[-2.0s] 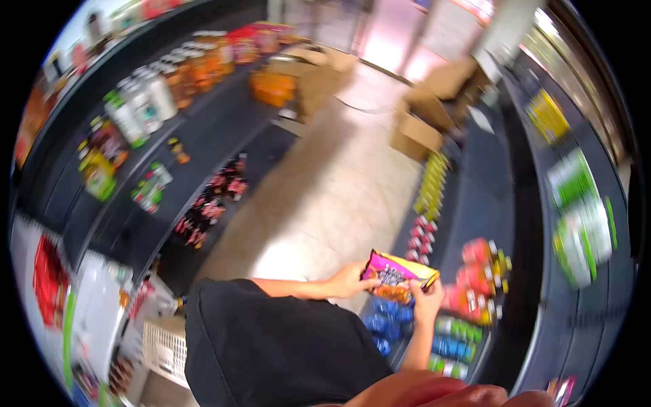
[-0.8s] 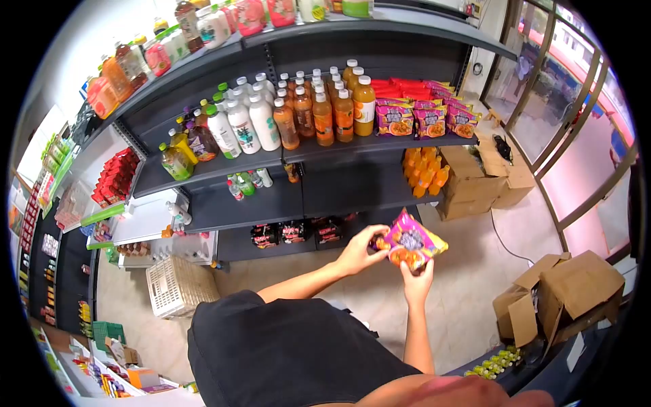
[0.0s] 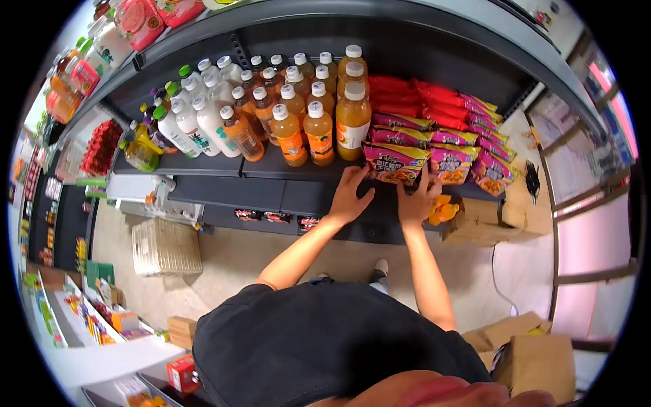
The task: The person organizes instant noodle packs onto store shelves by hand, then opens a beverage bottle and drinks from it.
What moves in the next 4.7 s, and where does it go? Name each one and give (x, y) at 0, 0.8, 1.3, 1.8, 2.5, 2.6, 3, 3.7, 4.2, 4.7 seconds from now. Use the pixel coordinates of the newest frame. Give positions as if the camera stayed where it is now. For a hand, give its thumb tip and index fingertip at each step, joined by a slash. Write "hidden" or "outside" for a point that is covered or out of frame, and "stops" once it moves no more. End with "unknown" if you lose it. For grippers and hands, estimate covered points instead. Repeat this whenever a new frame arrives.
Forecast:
left hand: (373, 191)/(367, 165) (394, 176)/(389, 168) (390, 182)/(392, 171) (390, 189)/(393, 181) (386, 191)/(385, 179) (384, 188)/(383, 176) (385, 178)/(384, 167) (388, 176)/(384, 170) (389, 182)/(382, 178) unknown
right hand: (402, 183)/(423, 167) (405, 181)/(412, 161) (402, 189)/(400, 180) (523, 163)/(529, 162) unknown

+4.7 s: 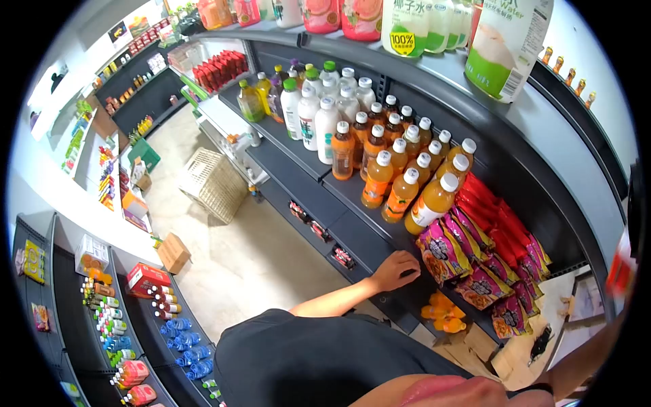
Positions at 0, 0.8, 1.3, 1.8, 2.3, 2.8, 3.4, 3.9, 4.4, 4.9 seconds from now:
iced tea bottle with red and yellow label: hidden (396, 323) (260, 240) (237, 223) stops
white bottle cap: hidden (398, 302) (255, 225) (236, 209) stops

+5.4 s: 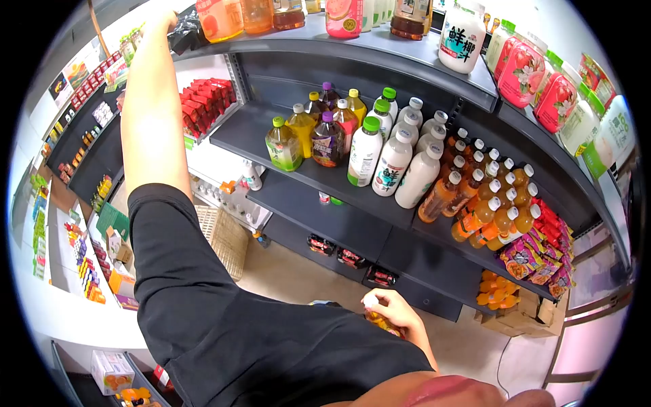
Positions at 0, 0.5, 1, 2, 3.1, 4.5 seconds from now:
iced tea bottle with red and yellow label: (381, 319) (398, 295) (376, 268) (403, 267) (406, 310) (576, 350)
white bottle cap: (371, 300) (406, 270) (393, 256) (444, 237) (440, 296) (407, 318)
left hand: (171, 16)/(170, 14) (218, 78)/(219, 74) (383, 284)/(375, 260) (409, 279)/(425, 266) (393, 320)/(425, 304) (581, 348)/(606, 328)
right hand: (366, 305)/(365, 304) (397, 276)/(394, 270) (385, 250)/(400, 258) (422, 233)/(436, 238) (418, 293)/(419, 280) (412, 309)/(402, 309)

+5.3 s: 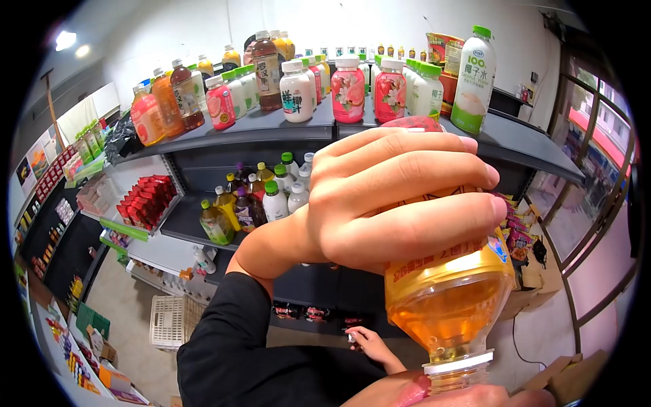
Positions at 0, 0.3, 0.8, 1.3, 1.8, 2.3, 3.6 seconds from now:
iced tea bottle with red and yellow label: (442, 244) (457, 253) (447, 283) (407, 309) (423, 317) (506, 337) (580, 155)
white bottle cap: (352, 338) (352, 341) (384, 328) (447, 294) (446, 307) (535, 326) hidden
left hand: (481, 225)/(497, 201) (498, 238)/(518, 210) (459, 296)/(484, 236) (408, 339)/(428, 294) (423, 339)/(437, 311) (508, 354)/(514, 328) (602, 153)/(594, 155)
right hand: (352, 332)/(345, 332) (352, 334)/(345, 333) (422, 302)/(423, 286) (438, 303)/(444, 278) (442, 313)/(447, 294) (534, 326)/(533, 312) (602, 116)/(596, 126)

